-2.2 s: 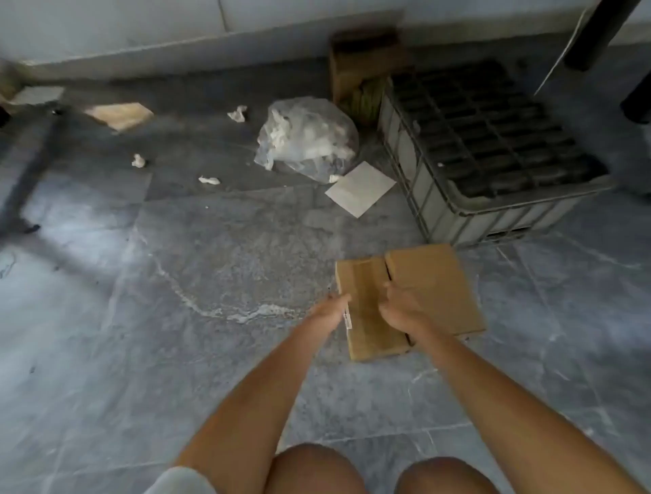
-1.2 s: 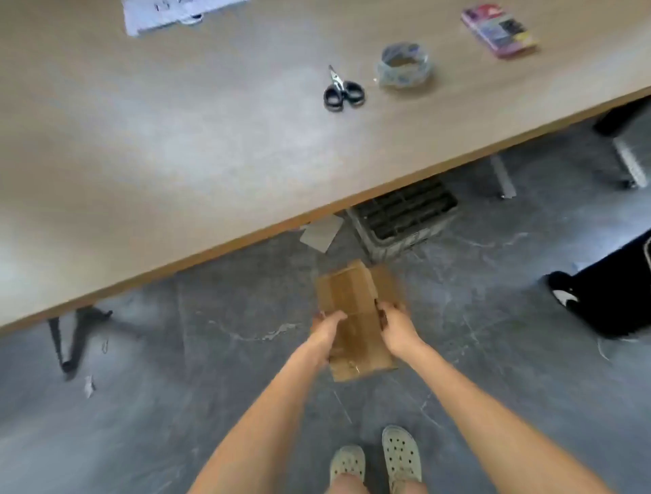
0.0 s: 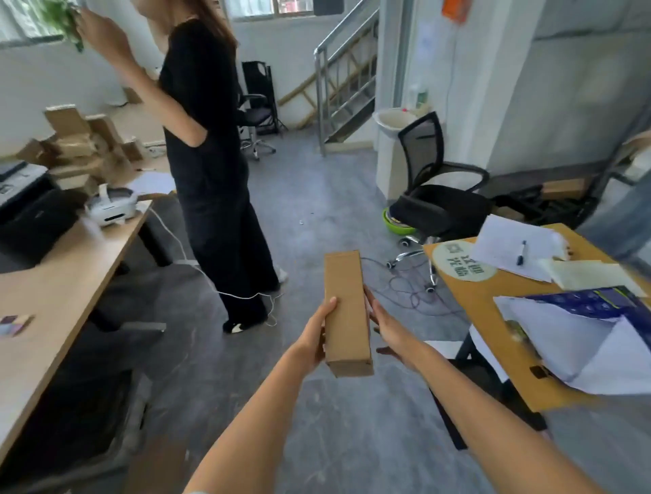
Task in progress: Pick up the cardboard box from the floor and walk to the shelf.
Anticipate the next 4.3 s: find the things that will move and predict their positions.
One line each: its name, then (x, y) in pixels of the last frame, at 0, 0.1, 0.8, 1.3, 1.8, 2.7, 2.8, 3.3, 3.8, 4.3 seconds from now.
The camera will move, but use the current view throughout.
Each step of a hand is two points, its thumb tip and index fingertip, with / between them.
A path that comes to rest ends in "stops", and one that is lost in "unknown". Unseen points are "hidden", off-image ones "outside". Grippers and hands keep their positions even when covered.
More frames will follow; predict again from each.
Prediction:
long taped cardboard box with pink note: (348, 313) (400, 309) outside outside outside hidden hidden hidden hidden hidden
left hand: (343, 298)/(348, 311) (390, 298)/(402, 314) outside outside outside unknown
right hand: (372, 294)/(363, 290) (424, 299)/(420, 284) outside outside unknown

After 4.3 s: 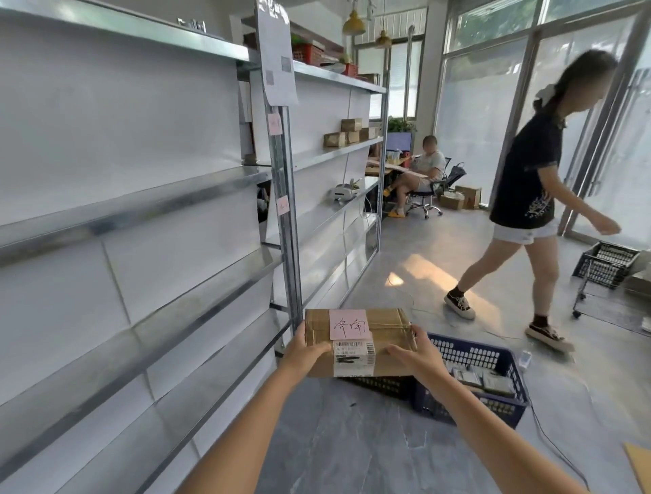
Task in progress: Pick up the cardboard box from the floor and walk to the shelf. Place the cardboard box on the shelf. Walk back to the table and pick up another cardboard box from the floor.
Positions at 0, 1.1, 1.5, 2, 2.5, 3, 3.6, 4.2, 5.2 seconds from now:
long taped cardboard box with pink note: (359, 342) (309, 203) (251, 173) (218, 169) (214, 181) (210, 176) (210, 176) (210, 176) hidden
left hand: (334, 345)/(321, 323) (306, 189)/(302, 181) (271, 160)/(235, 147) (241, 157)/(226, 152) (235, 168)/(221, 164) (252, 173)/(229, 167) (280, 194)/(251, 184) (228, 257)/(181, 253) unknown
right hand: (386, 347)/(402, 326) (337, 187)/(340, 179) (285, 153)/(287, 147) (263, 156)/(257, 145) (258, 165)/(254, 155) (275, 169)/(269, 158) (293, 194)/(279, 180) (242, 252)/(210, 233) unknown

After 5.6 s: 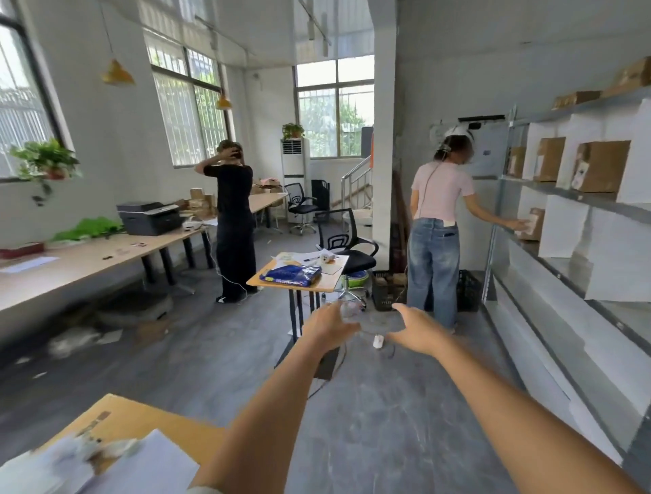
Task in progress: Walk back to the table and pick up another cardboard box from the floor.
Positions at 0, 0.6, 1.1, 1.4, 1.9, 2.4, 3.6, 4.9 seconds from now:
left hand: (360, 324)/(345, 302) (308, 279)/(291, 268) (249, 263)/(234, 257) (224, 260)/(208, 256) (205, 250)/(192, 248) (182, 241)/(171, 239) (139, 237)/(131, 239) (147, 322)/(140, 327)
right hand: (380, 334)/(394, 303) (319, 281)/(319, 262) (266, 262)/(264, 248) (241, 259)/(238, 248) (218, 248)/(214, 241) (196, 236)/(193, 231) (149, 233)/(148, 232) (156, 315)/(156, 313)

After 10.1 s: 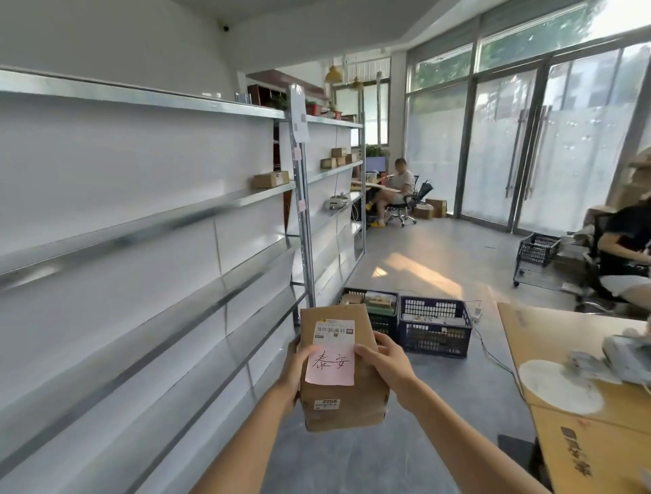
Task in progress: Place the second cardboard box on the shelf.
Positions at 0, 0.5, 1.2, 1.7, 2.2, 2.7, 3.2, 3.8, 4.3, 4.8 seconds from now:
wide cardboard box with pink note: (342, 367) (371, 299) (383, 249) (381, 227) (354, 220) (321, 221) (296, 221) (286, 225) (286, 227) (299, 218)
left hand: (321, 352)/(324, 343) (356, 286)/(356, 283) (373, 239)/(376, 242) (373, 219)/(371, 225) (347, 210)/(344, 218) (308, 214)/(304, 223) (287, 220)/(283, 231) (290, 234)/(276, 233) (287, 237)/(278, 237) (306, 225)/(294, 224)
right hand: (355, 346)/(363, 332) (381, 285)/(387, 281) (392, 242)/(395, 241) (385, 222)/(388, 221) (359, 217)/(358, 217) (325, 213)/(323, 217) (307, 224)/(301, 219) (296, 228)/(291, 225) (296, 233)/(293, 230) (313, 225)/(305, 221)

